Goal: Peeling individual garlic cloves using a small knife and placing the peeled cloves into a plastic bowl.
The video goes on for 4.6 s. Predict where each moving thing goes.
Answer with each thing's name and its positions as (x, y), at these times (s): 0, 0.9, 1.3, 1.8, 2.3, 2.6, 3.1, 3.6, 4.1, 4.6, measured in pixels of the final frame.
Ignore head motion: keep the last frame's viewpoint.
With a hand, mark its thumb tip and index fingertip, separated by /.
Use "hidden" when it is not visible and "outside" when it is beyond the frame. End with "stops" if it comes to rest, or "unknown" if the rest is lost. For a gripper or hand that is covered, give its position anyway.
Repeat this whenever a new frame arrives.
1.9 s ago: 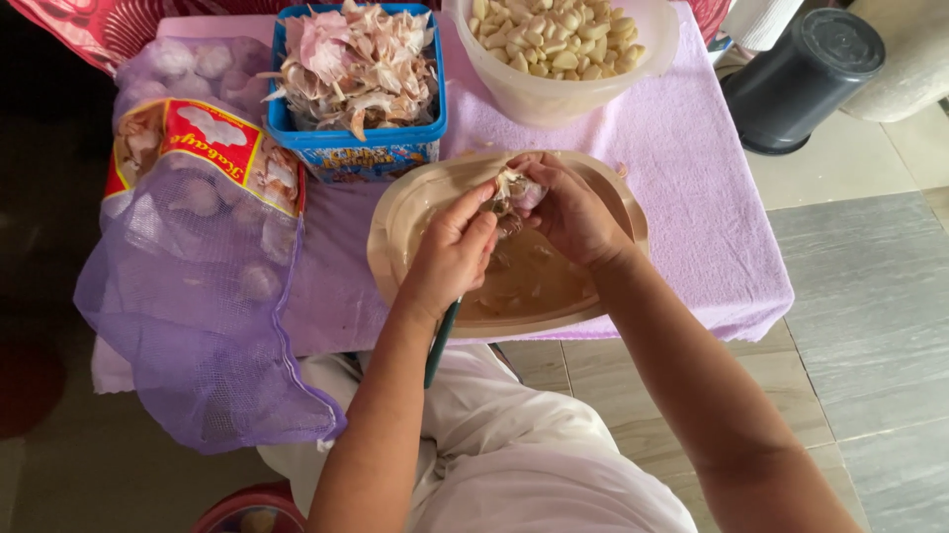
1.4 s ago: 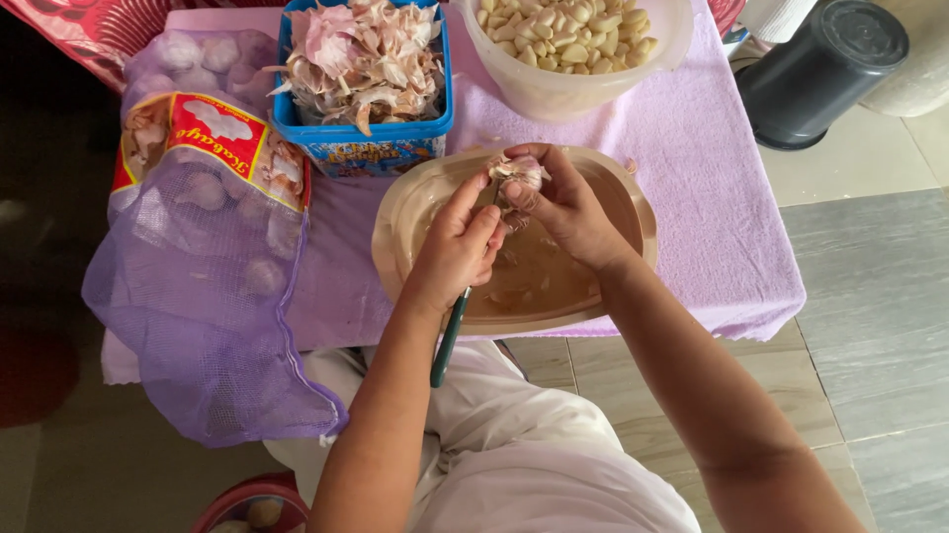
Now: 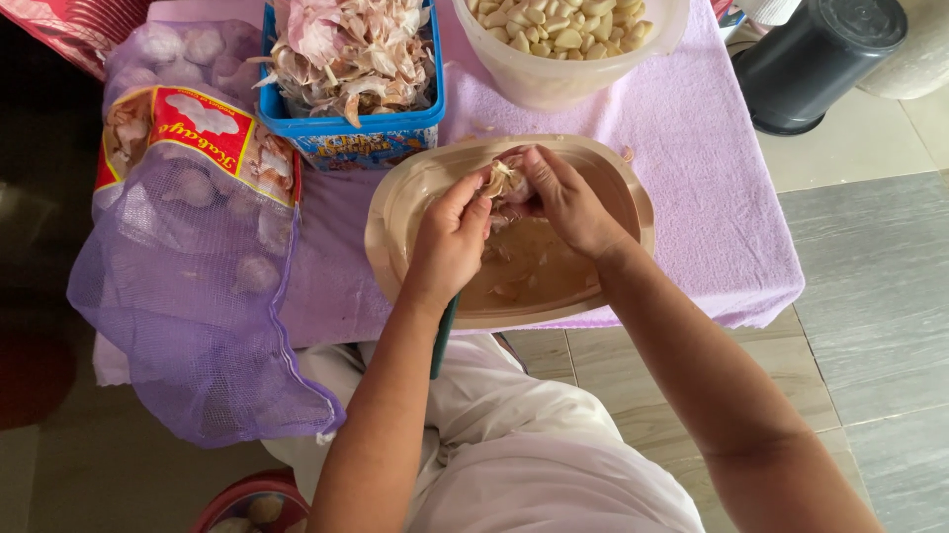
garlic bulb: (506, 184) (519, 192) (528, 180) (520, 192) (515, 187) (516, 189) (526, 183) (535, 186) (513, 173) (514, 190)
small green-handled knife: (451, 303) (461, 313) (460, 291) (462, 304) (453, 286) (456, 285) (463, 286) (475, 289) (470, 281) (470, 281)
piece of papery garlic skin: hidden hidden (491, 179) (491, 192) (456, 172) (446, 171) (443, 172) (475, 178) (474, 168) hidden
left hand: (482, 201)/(496, 174) (501, 208)/(510, 176) (488, 195)/(503, 175) (498, 202)/(514, 189) (464, 172)/(479, 170) (445, 172)/(458, 164) (442, 171)/(451, 159) (469, 185)/(472, 182) (466, 181)/(480, 135) (517, 181)/(530, 155)
right hand: (528, 149)/(502, 155) (528, 149)/(508, 172) (542, 128)/(506, 153) (527, 144)/(502, 169) (519, 160)/(499, 156) (529, 177)/(496, 160) (536, 161)/(512, 154) (542, 152)/(516, 158) (527, 154)/(516, 147) (521, 170)/(519, 169)

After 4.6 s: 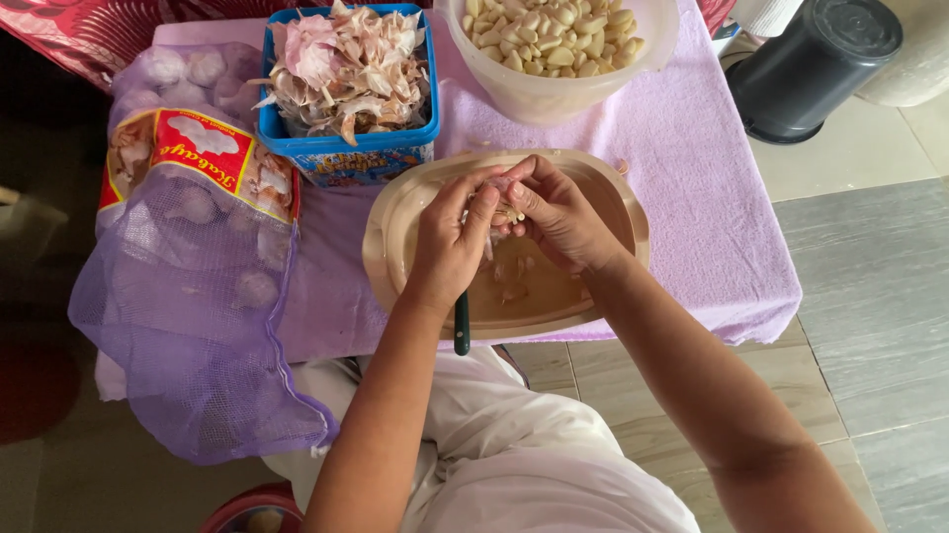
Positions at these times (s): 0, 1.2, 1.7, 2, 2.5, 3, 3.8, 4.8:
garlic bulb: (503, 203) (497, 209) (496, 192) (496, 198) (495, 200) (492, 206) (497, 203) (479, 194)
left hand: (504, 195)/(517, 168) (479, 191)/(494, 187) (491, 209)/(481, 178) (483, 208)/(477, 188) (485, 213)/(479, 198) (479, 209)/(482, 198) (483, 211)/(482, 200) (455, 186)/(465, 182)
right hand: (510, 183)/(509, 181) (507, 187)/(499, 179) (507, 172)/(501, 165) (504, 176)/(504, 173) (504, 177)/(505, 174) (500, 183)/(504, 179) (501, 186)/(506, 179) (470, 224)/(471, 166)

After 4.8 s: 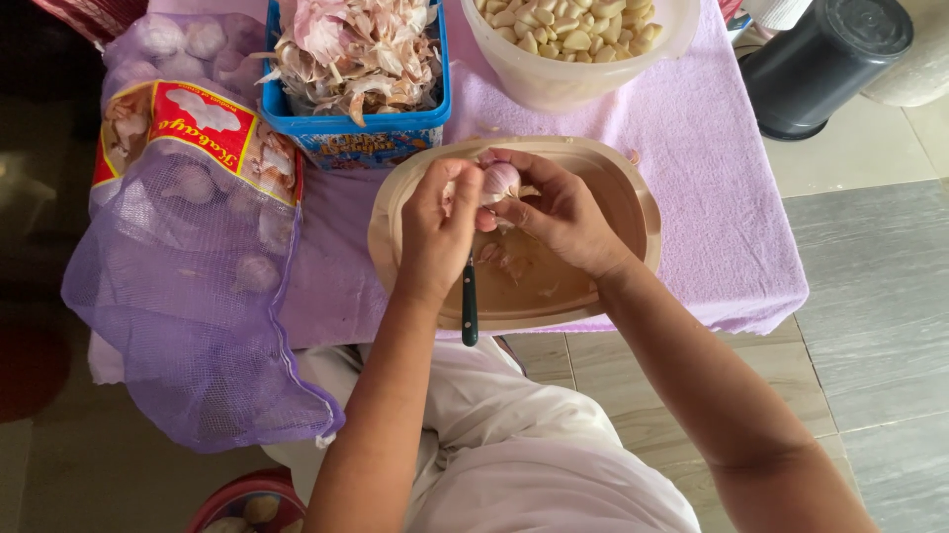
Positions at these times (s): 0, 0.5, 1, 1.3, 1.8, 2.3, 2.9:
garlic bulb: (498, 182) (488, 193) (481, 194) (480, 188) (484, 190) (541, 161) (597, 131)
piece of papery garlic skin: (449, 194) (440, 186) (430, 178) (435, 180) (443, 183) (450, 186) (440, 174)
left hand: (474, 173)/(483, 170) (513, 186)/(493, 191) (448, 164)/(451, 158) (465, 167)/(471, 165) (455, 165)/(449, 152) (436, 165)/(452, 157) (435, 145)/(452, 140)
right hand: (488, 213)/(490, 153) (476, 233)/(479, 161) (480, 228)/(484, 164) (482, 212)/(487, 153) (490, 184)/(474, 164) (570, 133)/(535, 162) (634, 116)/(595, 133)

